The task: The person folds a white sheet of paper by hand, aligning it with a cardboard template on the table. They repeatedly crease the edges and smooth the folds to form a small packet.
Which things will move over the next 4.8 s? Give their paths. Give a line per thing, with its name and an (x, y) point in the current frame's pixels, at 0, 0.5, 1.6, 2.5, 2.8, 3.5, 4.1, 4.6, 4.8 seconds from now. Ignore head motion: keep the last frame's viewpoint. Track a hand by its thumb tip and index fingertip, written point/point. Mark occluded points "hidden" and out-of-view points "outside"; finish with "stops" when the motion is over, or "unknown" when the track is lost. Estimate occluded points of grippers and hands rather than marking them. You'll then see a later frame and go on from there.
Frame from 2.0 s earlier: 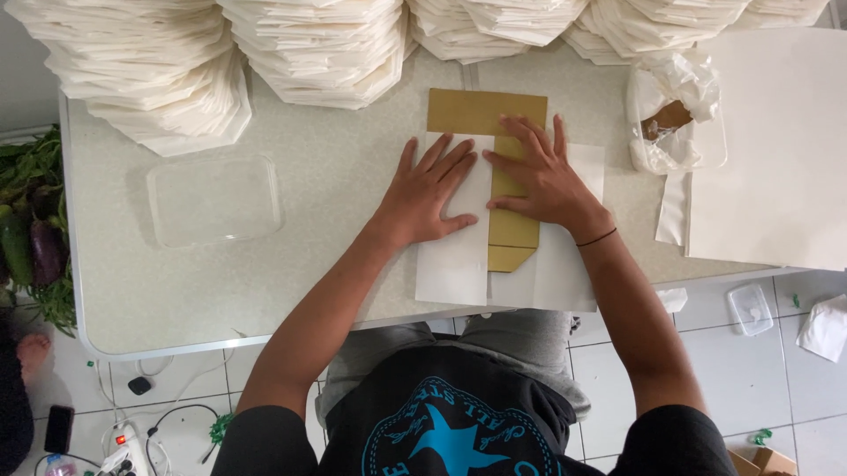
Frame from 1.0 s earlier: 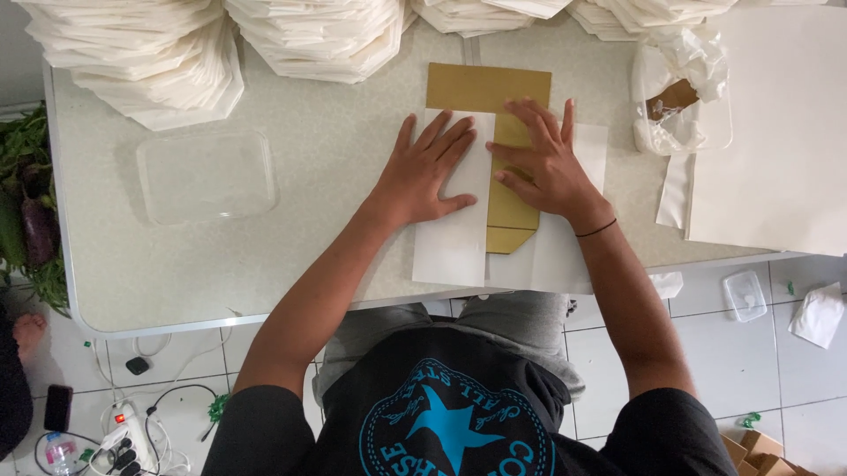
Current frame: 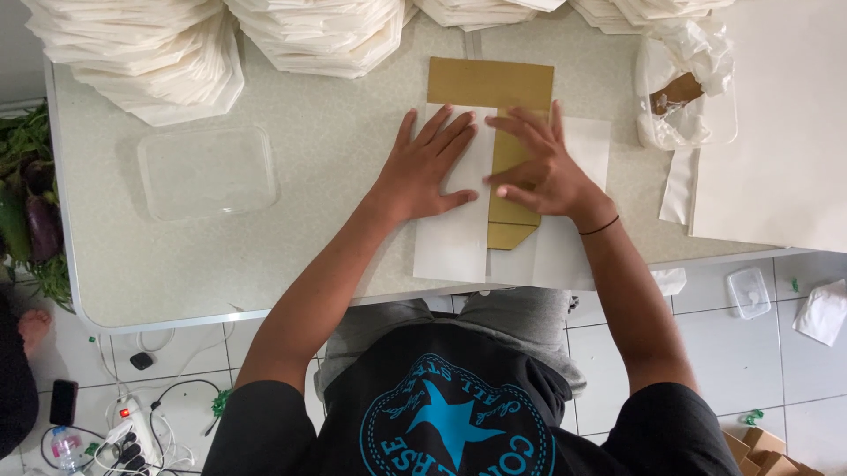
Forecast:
left hand: (476, 197)/(474, 132) (476, 197)/(475, 131) (479, 206)/(477, 132) (478, 233)/(477, 130) stops
right hand: (492, 190)/(488, 186) (490, 197)/(485, 186) (497, 184)/(489, 172) (479, 235)/(487, 184) (481, 219)/(486, 188) (658, 135)/(663, 131) (658, 133)/(661, 134) (658, 134)/(662, 129) (655, 134)/(661, 138)

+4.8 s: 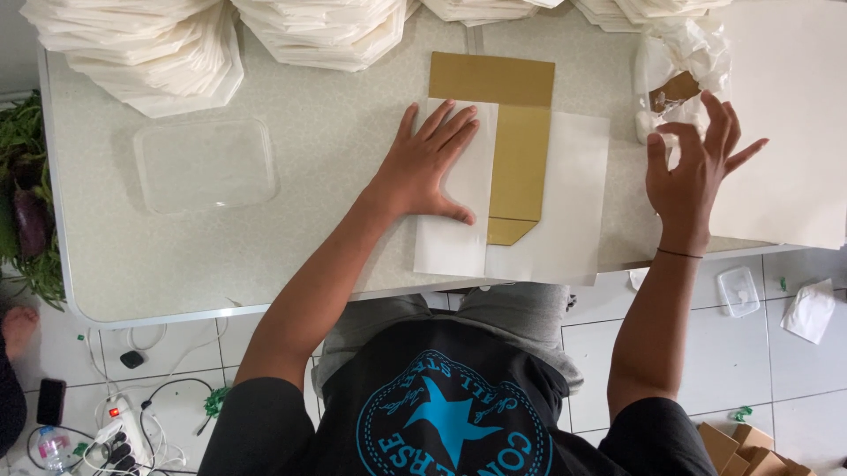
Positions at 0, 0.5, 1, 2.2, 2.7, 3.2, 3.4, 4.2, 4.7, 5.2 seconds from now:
right hand: (654, 130)/(659, 134) (499, 227)/(500, 184) (494, 216)/(482, 198) (505, 209)/(484, 196) (487, 221)/(479, 195) (488, 209)/(481, 175) (485, 222)/(477, 201) (487, 235)/(482, 213) (489, 233)/(483, 210) (486, 237)/(475, 213)

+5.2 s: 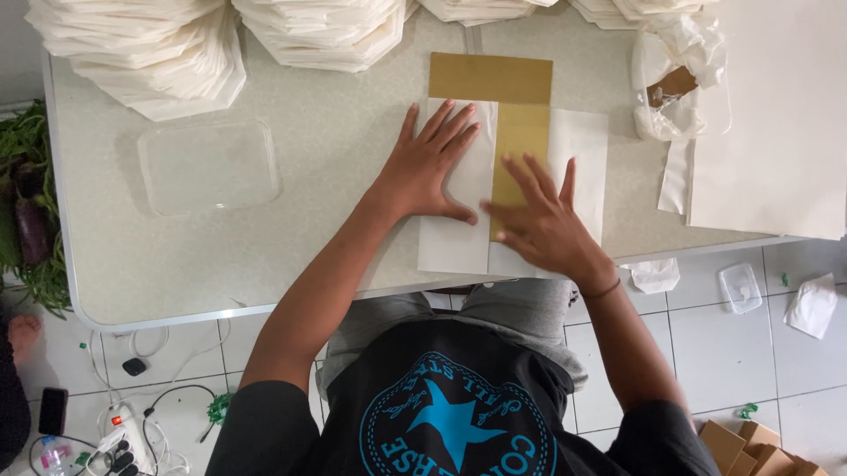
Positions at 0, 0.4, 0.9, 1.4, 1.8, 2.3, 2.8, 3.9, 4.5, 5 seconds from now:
right hand: (491, 235)/(480, 212) (492, 224)/(485, 201) (487, 247)/(485, 216) (475, 267)/(479, 217) (494, 273)/(494, 234) (654, 139)/(672, 123) (648, 135)/(667, 128) (720, 168)/(644, 156) (493, 254)/(490, 229) (477, 261)/(487, 216)

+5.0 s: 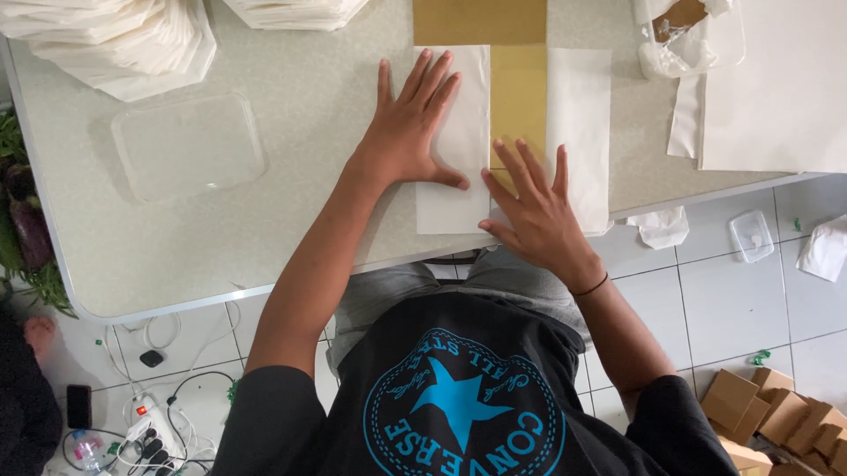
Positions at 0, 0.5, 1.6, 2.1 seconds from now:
right hand: (476, 223)/(483, 175) (457, 242)/(480, 182) (460, 272)/(475, 217) (468, 266)/(475, 222)

